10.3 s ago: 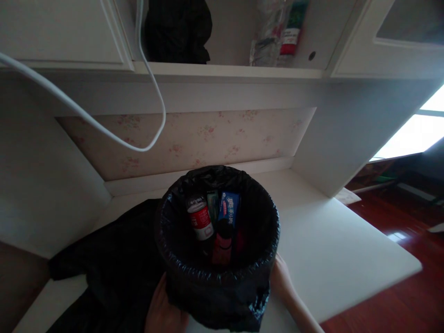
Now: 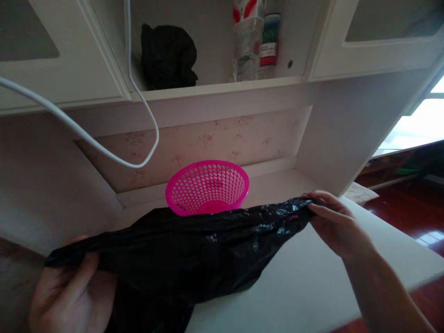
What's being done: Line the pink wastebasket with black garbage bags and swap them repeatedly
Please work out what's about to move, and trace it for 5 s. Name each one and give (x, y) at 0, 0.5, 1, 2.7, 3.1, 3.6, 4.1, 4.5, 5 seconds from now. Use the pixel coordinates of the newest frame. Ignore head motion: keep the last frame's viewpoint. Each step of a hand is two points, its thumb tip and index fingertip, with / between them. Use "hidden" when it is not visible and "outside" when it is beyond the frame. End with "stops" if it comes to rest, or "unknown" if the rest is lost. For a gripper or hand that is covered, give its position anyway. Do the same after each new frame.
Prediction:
black garbage bag with trash: (201, 252) (204, 262) (230, 277) (240, 275) (236, 270) (239, 279) (236, 268) (234, 261) (233, 258)
right hand: (308, 205)/(307, 196) (318, 246)/(285, 211) (281, 255)/(268, 235) unknown

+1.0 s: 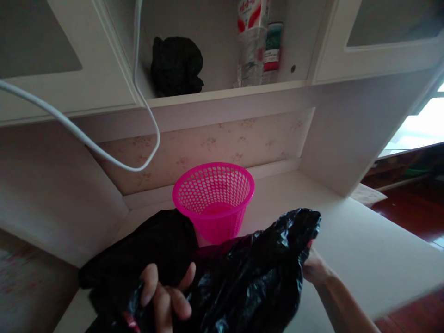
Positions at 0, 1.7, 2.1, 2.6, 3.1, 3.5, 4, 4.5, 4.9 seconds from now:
black garbage bag with trash: (239, 277) (249, 275) (245, 271) (248, 279) (245, 269) (243, 262) (241, 259) (239, 263) (242, 260)
left hand: (142, 295)/(148, 305) (209, 246)/(247, 241) (240, 249)/(250, 265) (246, 318)/(247, 301) (250, 310)/(267, 280) (233, 268)/(239, 251) (235, 262)/(236, 258) (240, 266)/(244, 260) (237, 259)/(236, 260)

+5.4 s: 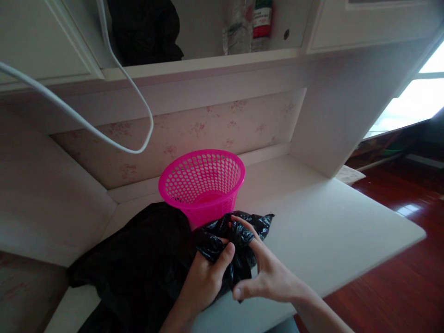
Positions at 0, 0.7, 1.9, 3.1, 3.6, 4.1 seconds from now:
black garbage bag with trash: (232, 245) (235, 249) (230, 251) (335, 217) (312, 193) (299, 199)
empty black garbage bag: (133, 265) (133, 265) (133, 265) (133, 265) (133, 265) (114, 294)
left hand: (229, 243)/(230, 241) (222, 232)/(224, 243) (203, 242)/(203, 243) (188, 277)/(185, 264) (190, 283)/(186, 271) (177, 280)/(180, 271)
right hand: (234, 302)/(227, 225) (250, 258)/(252, 277) (251, 287)/(242, 225) (346, 191)/(350, 190) (309, 174)/(316, 174) (300, 197)/(335, 173)

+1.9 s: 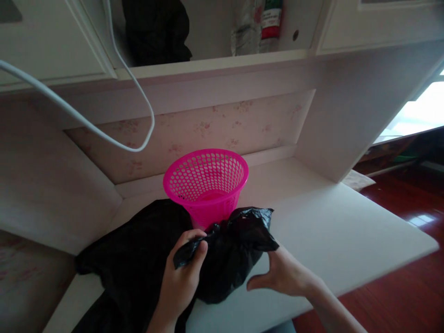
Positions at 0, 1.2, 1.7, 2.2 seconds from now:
black garbage bag with trash: (230, 250) (339, 221) (316, 196) (302, 202)
empty black garbage bag: (132, 264) (132, 264) (132, 264) (120, 282)
left hand: (204, 238)/(204, 240) (188, 272)/(186, 260) (189, 278)/(186, 267) (178, 275)/(181, 267)
right hand: (249, 286)/(243, 224) (351, 196)/(356, 195) (313, 177)/(321, 177) (303, 199)/(340, 177)

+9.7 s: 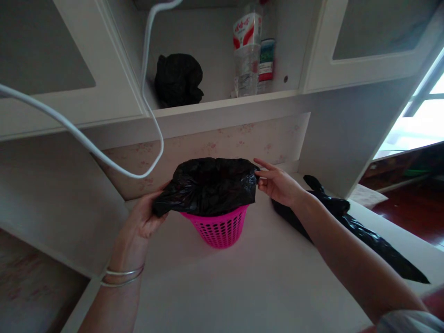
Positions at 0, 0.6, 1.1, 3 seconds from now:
empty black garbage bag: (212, 187) (212, 198) (212, 209) (235, 249)
right hand: (256, 173)/(254, 160) (256, 177)/(250, 183) (248, 184)/(247, 183) (275, 201)/(271, 202)

